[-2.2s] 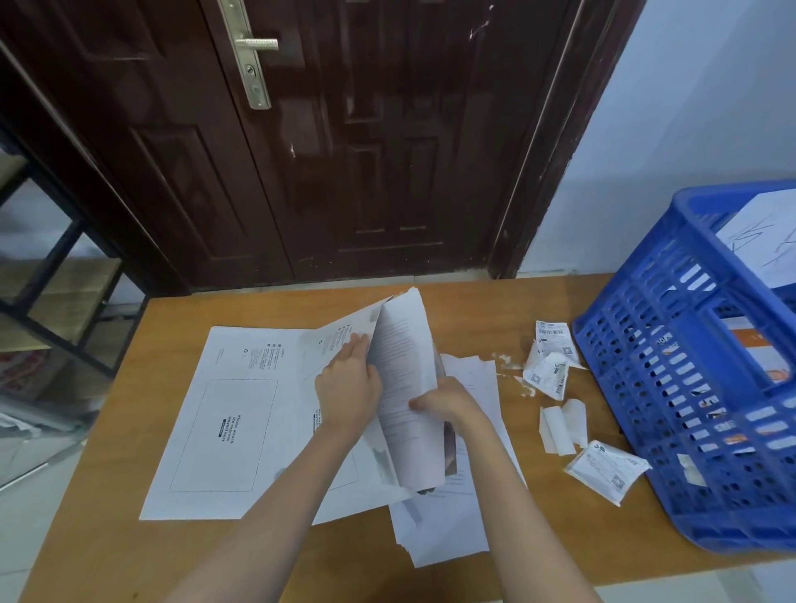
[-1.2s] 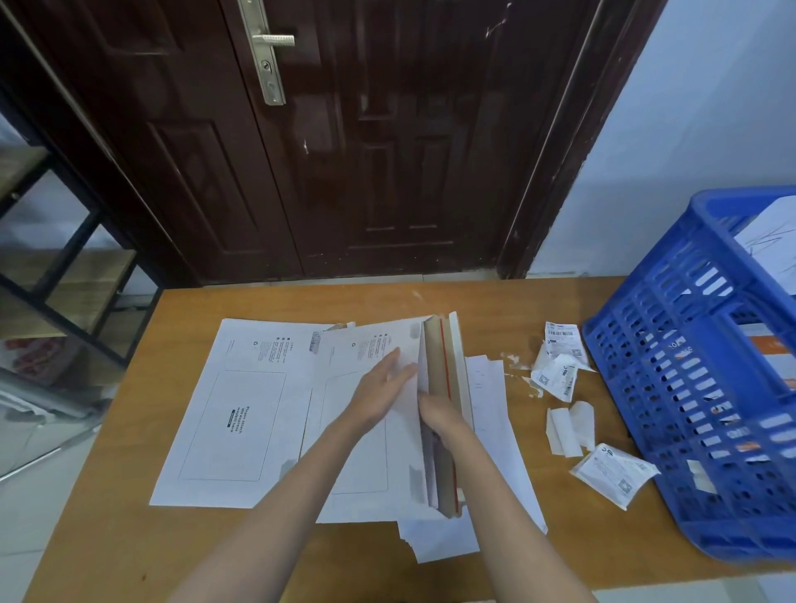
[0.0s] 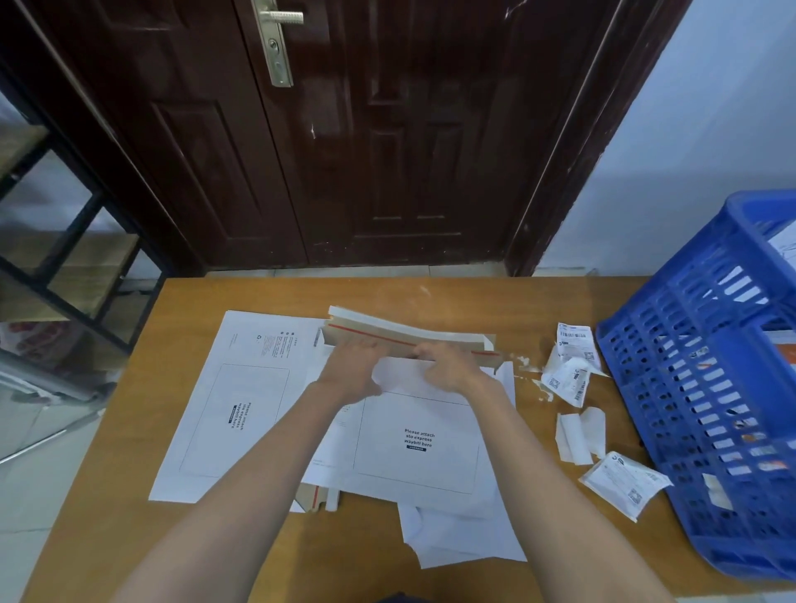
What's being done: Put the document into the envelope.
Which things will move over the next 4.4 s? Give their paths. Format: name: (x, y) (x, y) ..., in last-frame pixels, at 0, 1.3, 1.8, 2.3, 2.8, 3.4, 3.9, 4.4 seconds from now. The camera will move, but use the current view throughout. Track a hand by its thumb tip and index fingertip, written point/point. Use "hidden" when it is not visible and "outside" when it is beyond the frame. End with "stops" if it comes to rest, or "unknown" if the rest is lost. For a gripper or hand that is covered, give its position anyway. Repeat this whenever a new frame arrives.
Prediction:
white and orange express envelope: (400, 420) (394, 443) (392, 444) (395, 445) (394, 438) (396, 445) stops
left hand: (381, 382)/(388, 347) (351, 407)/(340, 388) (339, 391)/(311, 373) (323, 423)/(303, 408) (330, 415)/(325, 407) (322, 409)/(322, 410) (326, 404)/(318, 415) (327, 403)/(321, 414)
right hand: (436, 372)/(409, 358) (441, 399)/(451, 385) (423, 402)/(422, 392) (368, 379)/(352, 344) (362, 375)/(348, 333) (359, 430)/(341, 396) (423, 386)/(431, 385) (469, 381)/(483, 376)

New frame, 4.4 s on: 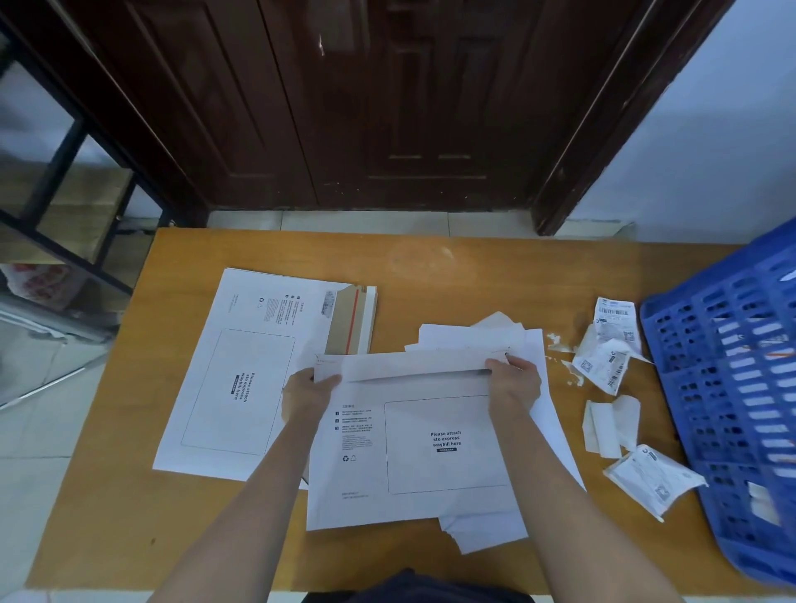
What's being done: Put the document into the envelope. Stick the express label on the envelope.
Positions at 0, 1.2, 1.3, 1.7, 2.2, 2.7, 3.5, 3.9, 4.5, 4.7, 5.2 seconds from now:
express label sticker: (602, 361) (602, 361) (602, 361) (602, 361) (602, 361) (602, 361) (602, 361) (605, 367) (543, 374) (517, 366) (423, 369)
left hand: (336, 376)/(329, 388) (336, 375)/(325, 389) (336, 377)/(329, 388) (336, 376)/(326, 390) (317, 372)/(321, 390) (325, 367)/(325, 386) (502, 370)/(503, 358) (586, 381)/(572, 361) (529, 338)/(515, 354) (489, 362)/(472, 359) (424, 362)/(413, 357)
right hand: (493, 361)/(508, 355) (499, 367)/(521, 362) (489, 358)/(496, 348) (445, 378)/(482, 356) (409, 365)/(407, 337) (339, 397)/(339, 364) (596, 385)/(610, 368) (626, 399)/(627, 379) (589, 407)/(577, 376) (564, 394)/(556, 374) (428, 379)/(433, 367)

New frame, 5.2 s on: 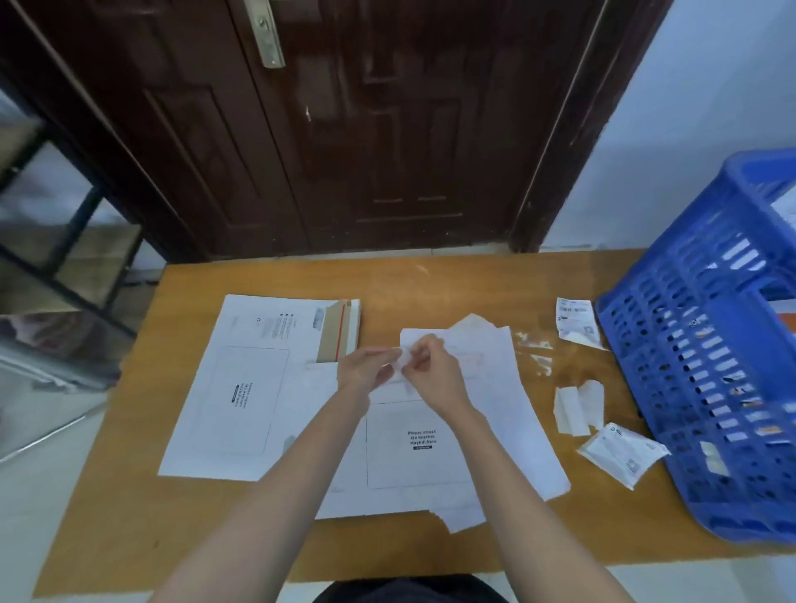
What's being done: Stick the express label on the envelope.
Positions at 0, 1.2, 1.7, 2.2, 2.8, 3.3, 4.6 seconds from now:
express label sticker: (402, 362) (387, 368) (388, 368) (399, 354) (383, 357) (392, 357) (403, 367)
left hand: (401, 354)/(392, 353) (378, 366)/(376, 364) (375, 354)/(378, 359) (366, 342)/(368, 351) (375, 340)/(386, 357) (388, 345)/(404, 355) (336, 345)/(341, 365)
right hand: (405, 368)/(409, 356) (398, 364)/(385, 356) (392, 353)/(392, 358) (383, 353)/(380, 366) (382, 351)/(380, 356) (405, 327)/(387, 353) (426, 337)/(422, 360)

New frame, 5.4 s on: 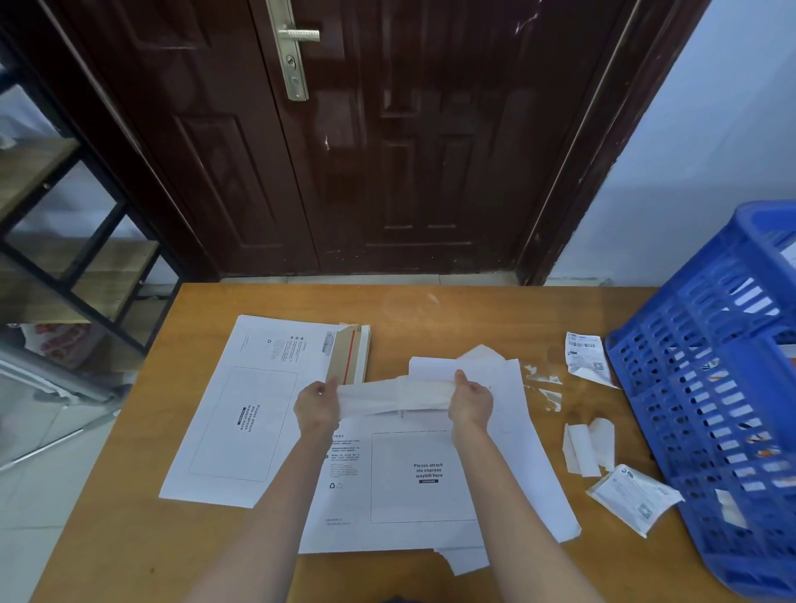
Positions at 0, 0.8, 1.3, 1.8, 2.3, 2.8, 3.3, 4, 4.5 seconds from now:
express label sticker: (427, 394) (482, 368) (589, 439) (650, 497) (648, 501) (646, 493) (532, 382) (420, 435) (432, 467)
translucent label backing paper: (367, 398) (393, 392) (536, 419) (561, 429) (589, 440) hidden hidden (526, 394) (526, 394)
left hand: (331, 377)/(336, 395) (378, 371)/(375, 369) (539, 390)/(531, 401) (611, 391)/(577, 397) (605, 422)/(593, 427) (616, 444)/(622, 433) (530, 374)/(527, 392) (409, 406)/(417, 414) (414, 425)/(424, 448)
right hand: (461, 374)/(461, 398) (515, 346)/(500, 362) (631, 419)/(603, 438) (699, 490)/(671, 495) (695, 495)/(668, 501) (703, 490)/(665, 508) (540, 389)/(532, 387) (441, 426)/(437, 438) (445, 449)/(446, 458)

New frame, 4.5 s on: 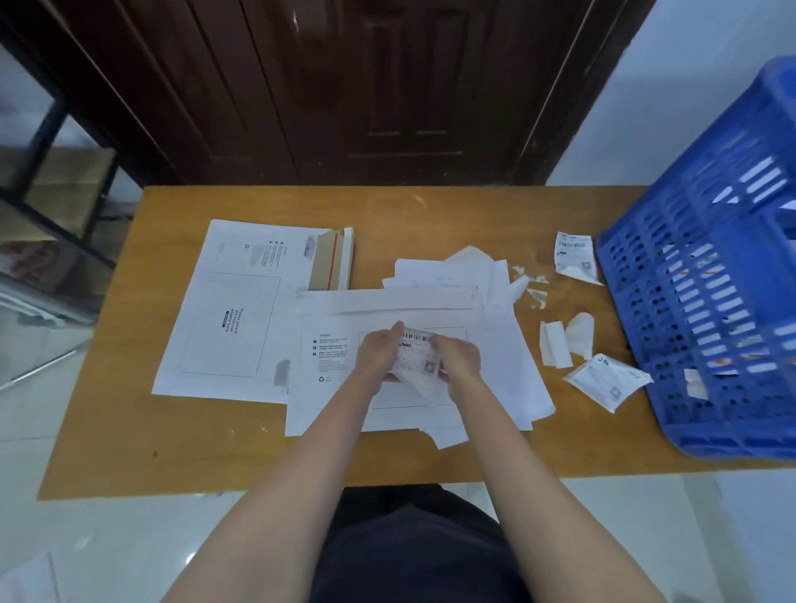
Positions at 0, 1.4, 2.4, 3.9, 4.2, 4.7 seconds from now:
express label sticker: (418, 358) (410, 340) (410, 338) (414, 333) (415, 332) (413, 342)
left hand: (399, 320)/(410, 342) (396, 336)/(396, 346) (391, 332)/(395, 343) (393, 328)/(379, 350) (387, 327)/(373, 357) (406, 366)/(375, 348)
right hand: (430, 342)/(431, 350) (424, 329)/(434, 345) (424, 326)/(434, 342) (432, 324)/(446, 348) (438, 325)/(450, 349) (432, 354)/(456, 349)

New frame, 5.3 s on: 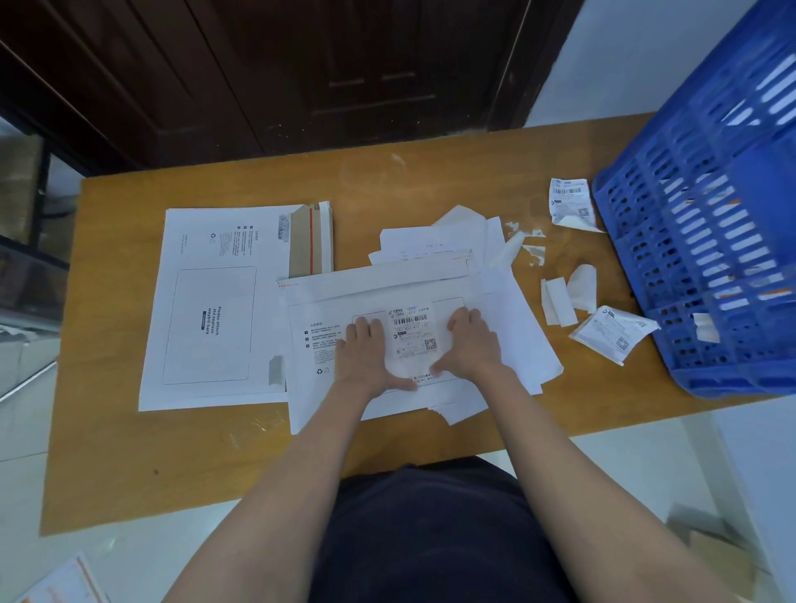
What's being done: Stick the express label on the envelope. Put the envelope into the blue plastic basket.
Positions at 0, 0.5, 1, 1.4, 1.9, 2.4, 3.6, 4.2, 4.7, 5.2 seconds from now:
white and orange express envelope: (386, 338) (386, 338) (383, 340) (385, 337) (380, 318) (386, 245) (414, 275) (491, 212) outside outside
left hand: (416, 384)/(374, 328) (403, 389)/(349, 334) (317, 346)/(265, 345) (380, 312)/(376, 294) (441, 245)/(437, 253) (376, 145)/(389, 140) (322, 269)/(317, 270) (381, 147)/(377, 157) outside outside
right hand: (429, 370)/(453, 323) (453, 376)/(453, 329) (463, 342)/(502, 316) (468, 335)/(476, 322) (479, 268)/(453, 282) (416, 270)/(398, 320) (512, 245)/(529, 237) (665, 174)/(676, 171) outside outside

